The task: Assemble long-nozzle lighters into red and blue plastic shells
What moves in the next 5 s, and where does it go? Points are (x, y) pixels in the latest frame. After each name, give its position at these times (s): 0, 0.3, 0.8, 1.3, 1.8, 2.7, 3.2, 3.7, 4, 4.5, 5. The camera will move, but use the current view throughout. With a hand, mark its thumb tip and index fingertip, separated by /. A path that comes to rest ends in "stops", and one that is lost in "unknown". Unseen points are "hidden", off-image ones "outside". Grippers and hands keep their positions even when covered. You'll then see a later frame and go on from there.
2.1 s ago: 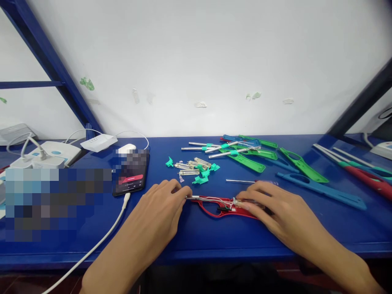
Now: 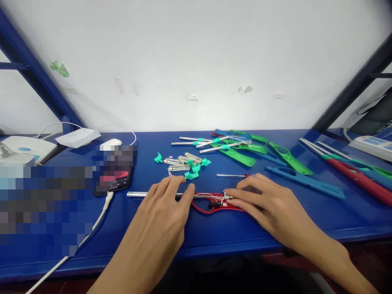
red lighter shell half: (224, 205) (224, 206) (224, 205) (223, 205) (220, 200) (223, 202) (232, 207) (215, 206) stops
metal nozzle with green collar: (147, 194) (153, 197) (155, 194) (154, 193) (147, 191) (135, 197) (135, 197) (132, 202) (133, 203) (134, 202) (136, 198)
clear lighter gas tank: (230, 197) (231, 197) (231, 195) (230, 194) (223, 185) (228, 187) stops
green plastic trigger: (191, 175) (191, 175) (191, 175) (191, 175) (191, 175) (202, 183) (211, 197) (213, 204) (211, 207) (210, 204) (211, 204)
left hand: (173, 199)/(192, 185) (196, 202)/(206, 193) (194, 218)/(205, 201) (186, 206)/(205, 196) (186, 199)/(198, 185) (195, 186)/(204, 184) (210, 199)/(204, 182) (183, 198)/(190, 196) (185, 195)/(192, 197) (176, 196)/(193, 196) (176, 194)/(192, 196)
right hand: (235, 201)/(223, 193) (236, 202)/(223, 194) (249, 203)/(226, 192) (246, 201)/(224, 191) (236, 194)/(226, 187) (238, 203)/(228, 201) (222, 206)/(211, 185) (221, 205)/(207, 200) (220, 211)/(204, 201) (218, 206)/(205, 202) (218, 205)/(206, 200)

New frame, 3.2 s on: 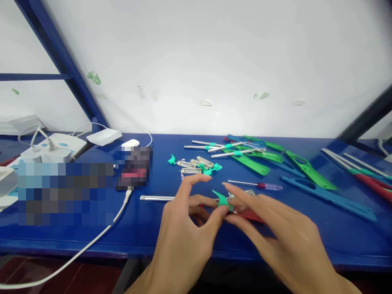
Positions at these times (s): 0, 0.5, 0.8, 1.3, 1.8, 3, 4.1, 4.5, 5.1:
red lighter shell half: (244, 213) (226, 211) (226, 211) (225, 211) (225, 211) (229, 211) (227, 214) (233, 210) (241, 211)
metal nozzle with green collar: (165, 198) (150, 198) (151, 199) (152, 198) (153, 195) (159, 195) (161, 193) (162, 193) (171, 195)
green plastic trigger: (222, 201) (224, 208) (221, 211) (220, 208) (221, 208) (225, 207) (220, 206) (223, 204) (228, 207)
left hand: (221, 203)/(216, 186) (195, 199)/(201, 198) (196, 197)/(203, 199) (188, 196)/(204, 198) (188, 195)/(203, 198) (203, 200)/(205, 204) (201, 196)/(200, 208) (202, 200)/(206, 197) (223, 210)/(233, 207)
right hand: (233, 211)/(224, 190) (232, 211)/(218, 203) (230, 216)/(215, 204) (228, 211)/(215, 205) (228, 210)/(216, 204) (232, 207)/(218, 203) (234, 211)/(213, 202) (247, 211)/(232, 201) (235, 210)/(233, 208)

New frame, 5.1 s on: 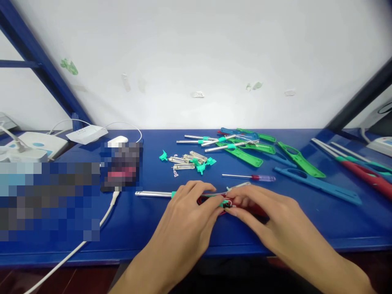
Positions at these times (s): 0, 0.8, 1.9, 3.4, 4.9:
red lighter shell half: (236, 206) (225, 208) (228, 205) (231, 209) (232, 212)
left hand: (218, 206)/(227, 202) (214, 202)/(223, 200) (210, 203)/(220, 200) (208, 206)/(226, 195) (212, 210)/(228, 200)
right hand: (230, 205)/(227, 202) (228, 200)/(229, 205) (244, 209)/(223, 205) (239, 198)/(241, 203) (233, 201)/(232, 203)

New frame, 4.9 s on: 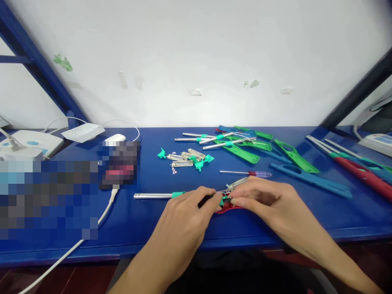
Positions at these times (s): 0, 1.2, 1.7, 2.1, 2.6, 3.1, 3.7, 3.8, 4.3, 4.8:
left hand: (210, 206)/(226, 196) (201, 206)/(225, 199) (202, 206)/(222, 201) (210, 204)/(222, 204) (217, 208)/(224, 205) (218, 208)/(224, 207) (222, 215)/(226, 212) (223, 219)/(224, 213) (222, 215)/(221, 211) (221, 216)/(221, 211)
right hand: (230, 196)/(230, 198) (230, 203)/(233, 203) (231, 201)/(236, 217) (235, 200)/(234, 217) (239, 206)/(231, 211) (240, 209)/(236, 208) (244, 217)/(230, 208) (244, 219)/(230, 208) (243, 188)/(231, 181) (244, 183)/(235, 182)

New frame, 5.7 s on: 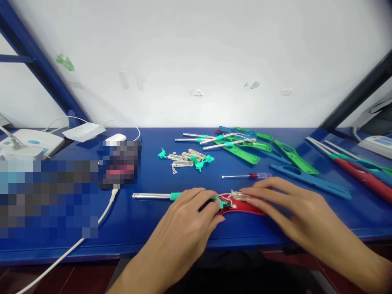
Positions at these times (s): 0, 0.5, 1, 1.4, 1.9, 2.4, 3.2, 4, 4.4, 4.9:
clear lighter gas tank: (243, 195) (240, 190) (241, 198) (241, 198) (242, 198) (244, 196) (238, 198) (238, 194) (234, 188) (238, 190)
right hand: (256, 199)/(241, 194) (252, 193)/(239, 186) (262, 206)/(240, 198) (260, 201)/(243, 195) (260, 199)/(242, 194) (253, 187)/(244, 189) (250, 201)/(230, 197) (253, 198)/(227, 200) (245, 192)/(224, 194) (229, 196)/(225, 194)

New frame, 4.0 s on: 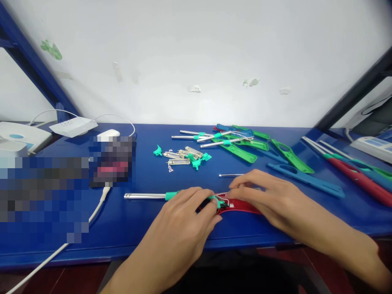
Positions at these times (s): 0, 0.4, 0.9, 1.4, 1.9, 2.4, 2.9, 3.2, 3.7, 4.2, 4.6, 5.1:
right hand: (250, 197)/(224, 199) (242, 191)/(221, 193) (227, 195)/(222, 193) (229, 189)/(222, 193) (239, 198)/(226, 197) (241, 204)/(224, 193) (245, 189)/(233, 186) (242, 184)/(234, 183) (239, 181)/(229, 183) (238, 182)/(226, 183) (233, 184)/(231, 183) (238, 197)/(231, 187)

